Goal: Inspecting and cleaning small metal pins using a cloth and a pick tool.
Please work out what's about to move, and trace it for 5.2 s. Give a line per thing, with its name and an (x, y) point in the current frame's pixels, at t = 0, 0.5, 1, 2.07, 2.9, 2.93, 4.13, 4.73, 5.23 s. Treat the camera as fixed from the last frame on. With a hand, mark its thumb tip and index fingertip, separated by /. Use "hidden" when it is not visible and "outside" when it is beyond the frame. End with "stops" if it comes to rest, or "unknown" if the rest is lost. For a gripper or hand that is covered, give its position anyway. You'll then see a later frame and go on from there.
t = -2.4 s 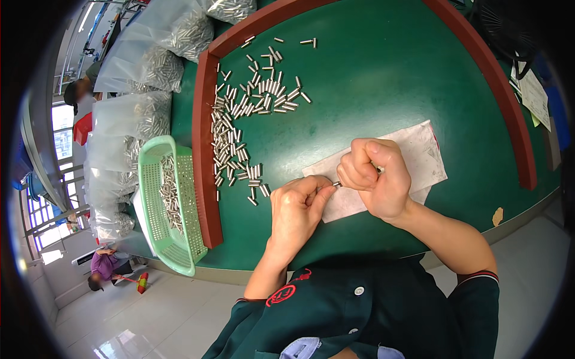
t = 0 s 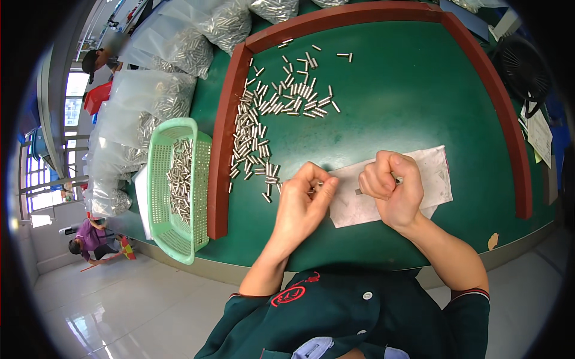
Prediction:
flat metal pick tool: (361, 191) (361, 190) (361, 190) (373, 186) (366, 186) (367, 187) hidden (366, 191) (363, 190)
handful of small metal pins: (316, 187) (292, 186) hidden hidden hidden hidden hidden hidden hidden
small bunch of metal pins: hidden (354, 188) (354, 188) (359, 189) (355, 188) (356, 188) (271, 175) (352, 191) (353, 191)
left hand: (331, 180)/(323, 184) (278, 166)/(295, 175) (178, 173)/(163, 166) (347, 195)/(346, 191) (349, 195)/(347, 191) (349, 195)/(347, 191) (273, 175)/(267, 174) (342, 196)/(341, 194) (343, 198)/(341, 195)

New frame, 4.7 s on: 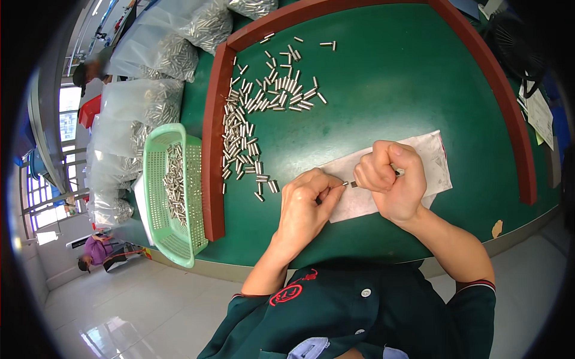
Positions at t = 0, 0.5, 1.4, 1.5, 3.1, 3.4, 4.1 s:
small bunch of metal pins: (343, 184) (344, 184) (303, 169) (284, 178) (292, 180) (284, 176) (287, 170)
left hand: (335, 190)/(334, 188) (335, 192)/(333, 189) (302, 164)/(316, 159) (270, 158)/(294, 166) (298, 184)/(294, 174) (289, 178)/(287, 172) (282, 166)/(302, 168)

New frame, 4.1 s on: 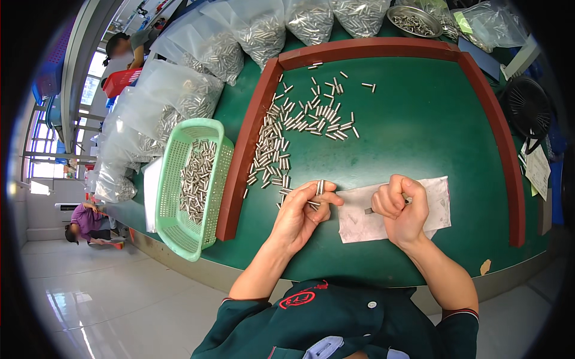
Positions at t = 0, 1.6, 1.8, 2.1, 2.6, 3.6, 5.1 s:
small bunch of metal pins: (320, 188) (314, 195) (316, 195) (312, 196) (333, 202) (328, 201) hidden
left hand: (312, 184)/(328, 189) (312, 199)/(312, 192) (314, 199)/(314, 192) (310, 196)/(314, 191) (326, 197)/(340, 199) (321, 194)/(336, 198) (288, 202)/(280, 203)

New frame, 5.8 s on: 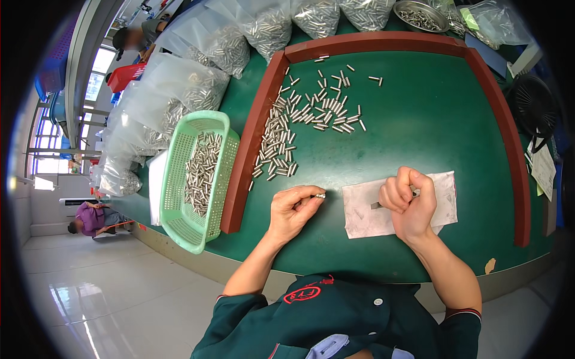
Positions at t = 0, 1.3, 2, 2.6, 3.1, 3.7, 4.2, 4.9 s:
flat metal pick tool: (377, 206) hidden (370, 204) (395, 196) (390, 200) (389, 199) hidden hidden
few small metal pins: (319, 196) (355, 210) (355, 210) (366, 205) stops
left hand: (318, 200)/(319, 191) (354, 215)/(352, 207) (356, 215)/(356, 206) (365, 212)/(361, 205) (361, 212)/(360, 204) (361, 212)/(360, 205) (358, 212)/(357, 209) (356, 210)/(360, 203)

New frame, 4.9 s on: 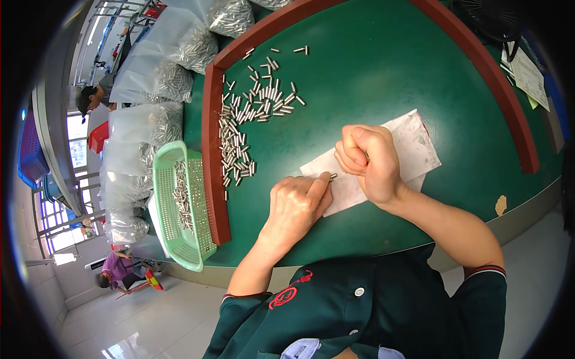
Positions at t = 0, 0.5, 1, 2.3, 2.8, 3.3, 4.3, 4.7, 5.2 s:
flat metal pick tool: hidden hidden (343, 167) hidden hidden hidden hidden hidden (238, 355)
few small metal pins: (332, 177) (330, 173) (296, 170) hidden hidden hidden hidden hidden hidden
single small metal pin: hidden hidden hidden hidden hidden (265, 170) outside hidden hidden
left hand: (324, 186)/(325, 178) (326, 179)/(326, 173) (297, 172)/(298, 167) (147, 206)/(145, 201) (248, 175)/(241, 176) (247, 168)/(243, 168) outside (302, 13)/(298, 6) (222, 150)/(216, 149)

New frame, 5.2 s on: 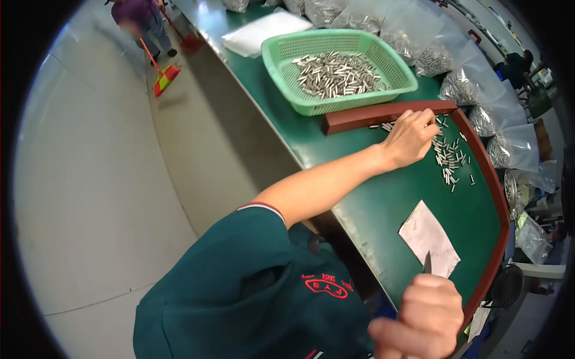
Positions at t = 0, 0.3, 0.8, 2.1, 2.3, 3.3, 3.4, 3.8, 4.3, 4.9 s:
flat metal pick tool: (428, 267) (366, 286) (301, 270) (271, 264) (378, 238) hidden hidden hidden hidden hidden
left hand: (424, 138)/(429, 135) (426, 143)/(428, 141) (429, 144)/(429, 143) (429, 146)/(428, 145) (434, 155)/(434, 153) (396, 152)/(404, 154) (397, 155)/(405, 158) (397, 154)/(407, 158) (405, 164)/(409, 163) (407, 169)/(413, 169)
right hand: (377, 324)/(375, 325) outside outside/(203, 348) (226, 358)/(190, 346) (334, 310)/(352, 328) (465, 242)/(445, 243) (465, 246)/(444, 246) (466, 250)/(447, 250) stops

